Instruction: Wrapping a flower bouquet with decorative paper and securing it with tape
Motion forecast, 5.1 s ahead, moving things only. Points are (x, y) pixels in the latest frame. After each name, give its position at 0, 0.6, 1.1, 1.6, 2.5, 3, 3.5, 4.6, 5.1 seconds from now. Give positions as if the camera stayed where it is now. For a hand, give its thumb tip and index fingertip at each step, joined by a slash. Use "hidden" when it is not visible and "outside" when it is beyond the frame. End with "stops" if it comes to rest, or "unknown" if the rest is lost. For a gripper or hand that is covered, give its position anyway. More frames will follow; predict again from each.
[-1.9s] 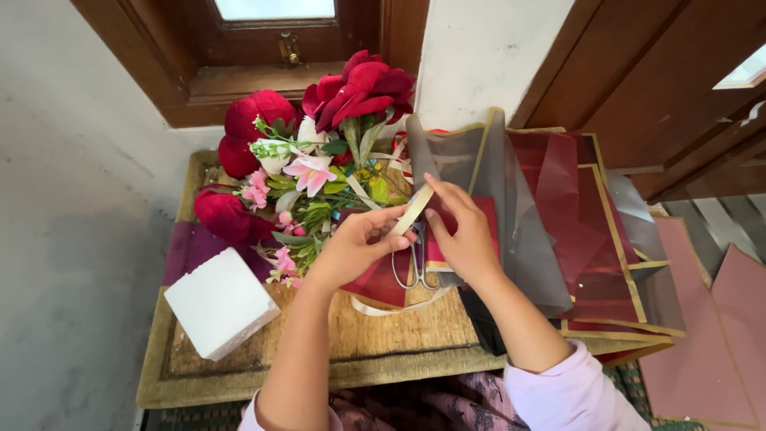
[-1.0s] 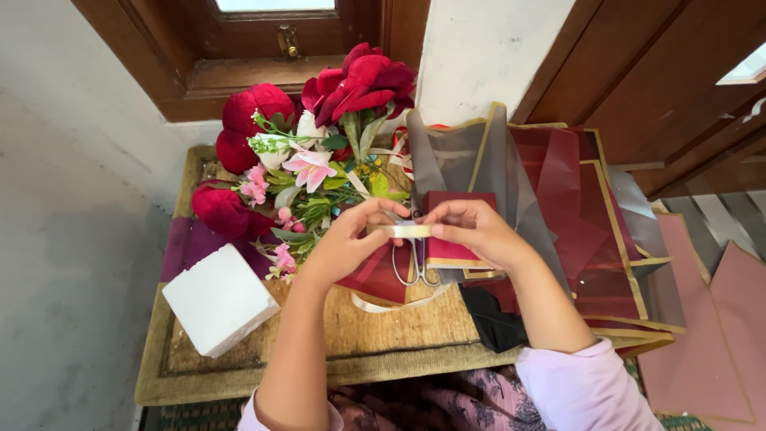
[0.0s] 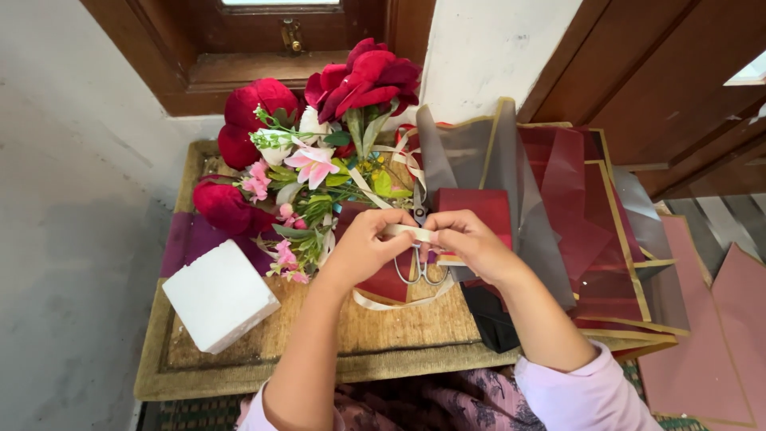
roll of clear tape: (414, 235) (428, 225) (410, 238) (411, 225) (398, 227) (396, 230) (395, 232) (413, 233) (388, 215)
left hand: (413, 239)/(419, 237) (393, 231)/(413, 235) (409, 243)/(414, 243) (400, 243)/(410, 228) (381, 200)/(386, 185) (389, 197)/(378, 203) (403, 204)/(384, 211) (399, 220)/(408, 230) (412, 238)/(398, 224)
right hand: (423, 238)/(417, 247) (463, 216)/(440, 222) (420, 242)/(419, 249) (435, 238)/(420, 235) (411, 246)/(394, 221) (411, 238)/(401, 243) (410, 237)/(407, 260) (417, 216)/(413, 215) (412, 223)/(404, 216)

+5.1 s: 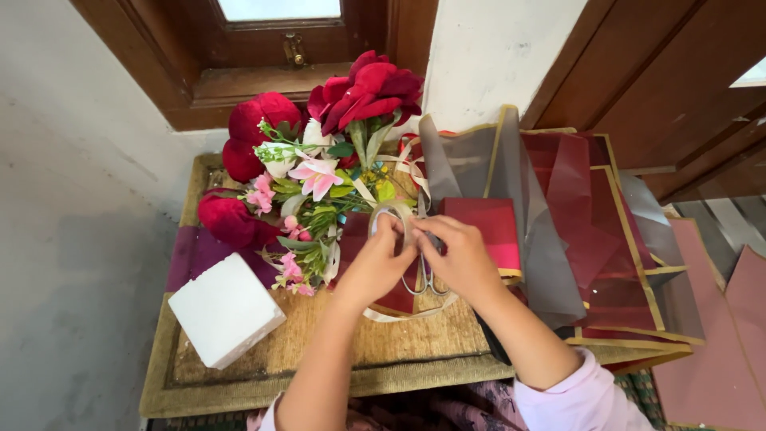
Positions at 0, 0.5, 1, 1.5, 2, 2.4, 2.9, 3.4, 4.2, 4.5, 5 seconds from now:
roll of clear tape: (393, 226) (402, 226) (404, 232) (402, 234) (408, 237) (410, 252) (428, 256) (583, 243) (561, 259) (559, 259) (554, 258)
block wrapped in red gold-edged paper: (482, 235) (482, 235) (482, 235) (482, 235) (482, 235) (482, 235) (482, 235) (479, 236) (492, 237) (489, 235) (467, 231)
left hand: (417, 248)/(402, 235) (413, 252)/(401, 237) (414, 250)/(398, 233) (408, 244)/(404, 227) (417, 237)/(412, 238) (412, 220)/(410, 221) (415, 217)/(409, 213) (449, 233)/(427, 224) (472, 259)/(450, 236) (478, 254)/(451, 230) (476, 257)/(431, 215)
right hand: (417, 234)/(408, 227) (420, 234)/(410, 232) (412, 238)/(418, 240) (411, 235)/(415, 234) (431, 218)/(424, 211) (400, 239)/(402, 208) (419, 220)/(414, 220) (550, 207)/(542, 220) (527, 223)/(528, 225) (523, 220)/(525, 223) (520, 222)/(519, 225)

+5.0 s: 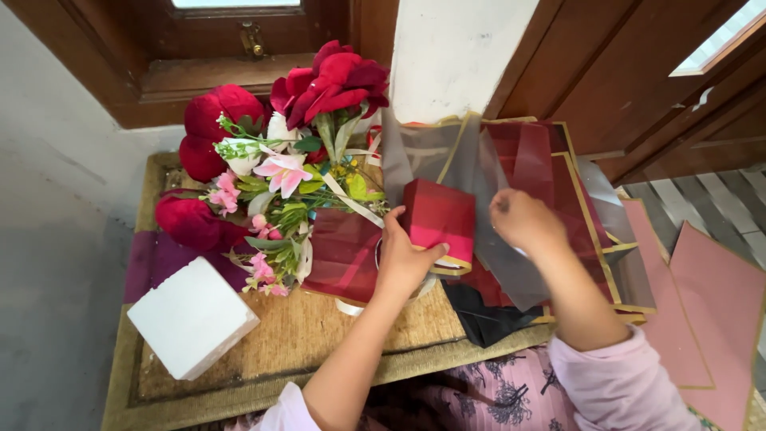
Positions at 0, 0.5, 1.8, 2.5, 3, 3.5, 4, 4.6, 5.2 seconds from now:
roll of clear tape: (522, 244) (504, 233) (489, 245) (489, 245) (487, 237) (486, 235) (479, 243) (487, 244) (489, 244)
block wrapped in red gold-edged paper: (439, 223) (419, 221) (425, 230) (428, 227) (407, 202) (407, 199) (429, 203) hidden hidden
grey translucent gold-edged wrapping sheet: (431, 162) (414, 164) (420, 171) (423, 170) (416, 119) (432, 123) (453, 146) (454, 170) (459, 165)
left hand: (449, 248)/(403, 208) (430, 245)/(374, 203) (407, 234)/(381, 234) (417, 233)/(388, 227) (408, 219)/(373, 185) (412, 226)/(388, 185) (420, 237)/(409, 195) (429, 220)/(436, 204) (444, 236)/(433, 205)
right hand: (490, 211)/(489, 214) (480, 202)/(479, 203) (463, 212)/(462, 214) (465, 210)/(464, 212) (466, 204)/(462, 204) (466, 204)/(463, 204) (456, 206)/(448, 207) (465, 205)/(458, 206) (460, 205)/(456, 208)

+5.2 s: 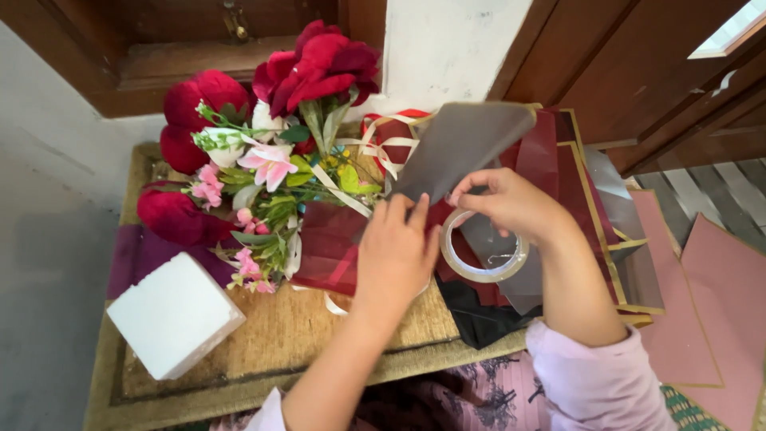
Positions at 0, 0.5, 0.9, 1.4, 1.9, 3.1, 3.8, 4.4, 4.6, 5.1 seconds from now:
roll of clear tape: (485, 243) (485, 238) (495, 237) (494, 230) (491, 235) (458, 212) (470, 179) (464, 186) (468, 183) (439, 198)
block wrapped in red gold-edged paper: hidden hidden hidden hidden hidden (412, 217) (375, 192) (400, 210) (400, 200) (413, 218)
grey translucent gold-edged wrapping sheet: (455, 158) (434, 164) (442, 166) (442, 165) (440, 165) (429, 154) (388, 113) (439, 138) (441, 127) (405, 159)
left hand: (438, 233)/(426, 200) (427, 224)/(435, 200) (435, 224)/(444, 209) (437, 223)/(446, 209) (437, 222)/(446, 209) (410, 246)/(412, 189) (373, 205)/(348, 168) (396, 245)/(382, 186) (402, 231)/(379, 181) (399, 226)/(369, 222)
right hand: (455, 202)/(451, 204) (456, 199)/(456, 206) (465, 203)/(467, 207) (466, 196)/(466, 196) (463, 199)/(463, 203) (452, 197)/(449, 166) (448, 148)/(443, 133) (470, 157)/(460, 146) (483, 155)/(473, 138) (435, 173)/(428, 162)

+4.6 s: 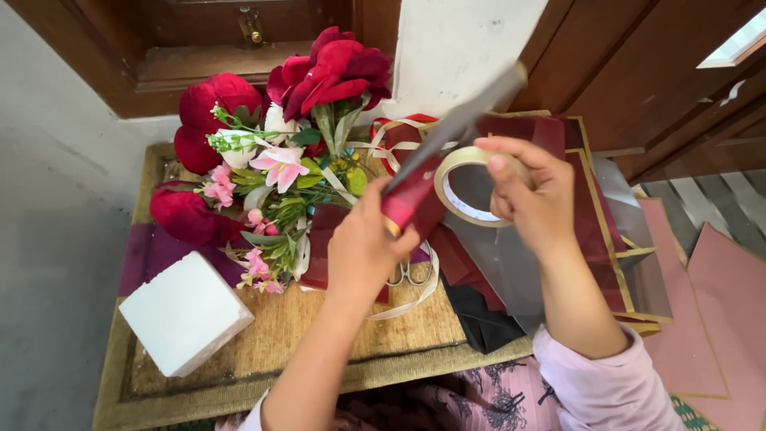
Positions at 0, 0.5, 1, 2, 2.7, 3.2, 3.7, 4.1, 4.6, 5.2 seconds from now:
roll of clear tape: (479, 187) (449, 202) (435, 213) (370, 248) (359, 271) (373, 271) (375, 281) (364, 278) (370, 284) hidden
block wrapped in red gold-edged paper: (412, 202) (422, 221) (416, 224) (417, 213) (417, 213) (417, 213) (412, 199) (422, 186) (415, 177) (407, 187)
grey translucent gold-edged wrapping sheet: (452, 132) (415, 163) (412, 158) (410, 157) (410, 157) (410, 157) (403, 144) (407, 134) (406, 127) (415, 151)
silver scissors: (406, 266) hidden hidden hidden hidden hidden hidden hidden hidden (456, 295)
cream ribbon strip: (402, 309) (402, 309) (402, 309) (402, 309) (402, 309) (402, 309) (402, 309) (402, 309) (402, 309) (440, 330)
left hand: (412, 233)/(390, 184) (408, 229)/(377, 224) (389, 204)/(389, 218) (370, 216)/(323, 199) (356, 265)/(348, 217) (382, 267)/(377, 219) (386, 277)/(384, 230) (383, 273)/(379, 224) (386, 282)/(396, 236) (420, 278)/(426, 242)
right hand: (495, 160)/(484, 143) (445, 176)/(439, 166) (429, 191)/(419, 178) (380, 233)/(361, 208) (383, 278)/(380, 273) (403, 288)/(403, 289) (411, 276)/(413, 273) (410, 261)/(421, 249) (415, 266)/(425, 256) (469, 295)/(489, 286)

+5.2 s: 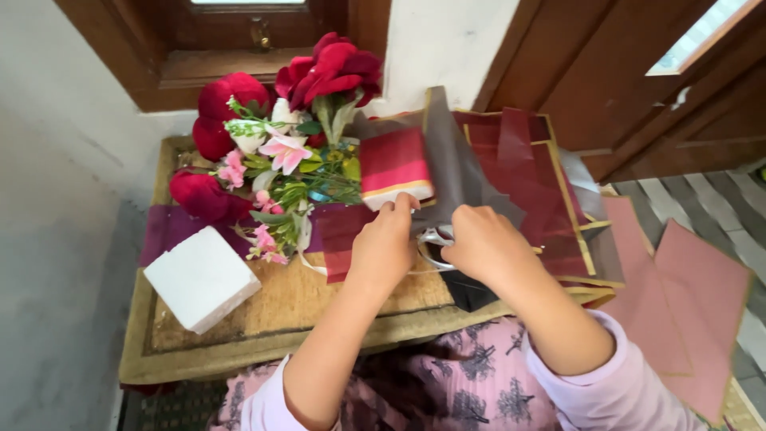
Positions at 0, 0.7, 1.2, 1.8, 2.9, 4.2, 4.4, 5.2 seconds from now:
roll of clear tape: hidden hidden (365, 201) (342, 206) (432, 184) (438, 190) (441, 190) (460, 204)
block wrapped in red gold-edged paper: (395, 168) (339, 198) stops
grey translucent gold-edged wrapping sheet: (401, 129) (425, 176) stops
silver scissors: (433, 238) (533, 191) (405, 163) (426, 164) (511, 178) (504, 183) (502, 182) (490, 218)
cream ribbon strip: (421, 271) (535, 248) (462, 245) (462, 235) (505, 226) (501, 237) (496, 241) (492, 251)
left hand: (407, 244)/(411, 213) (502, 191)/(513, 163) (393, 189)/(381, 137) (385, 196)/(370, 149) (436, 184)/(440, 138) (444, 198)/(448, 136) (448, 199)/(451, 131) (476, 209)/(484, 152)
right hand: (447, 251)/(465, 246) (540, 216)/(549, 202) (418, 191)/(424, 167) (434, 194)/(440, 175) (525, 205)/(532, 183) (522, 203)/(522, 191) (519, 200)/(524, 191) (479, 188)/(475, 181)

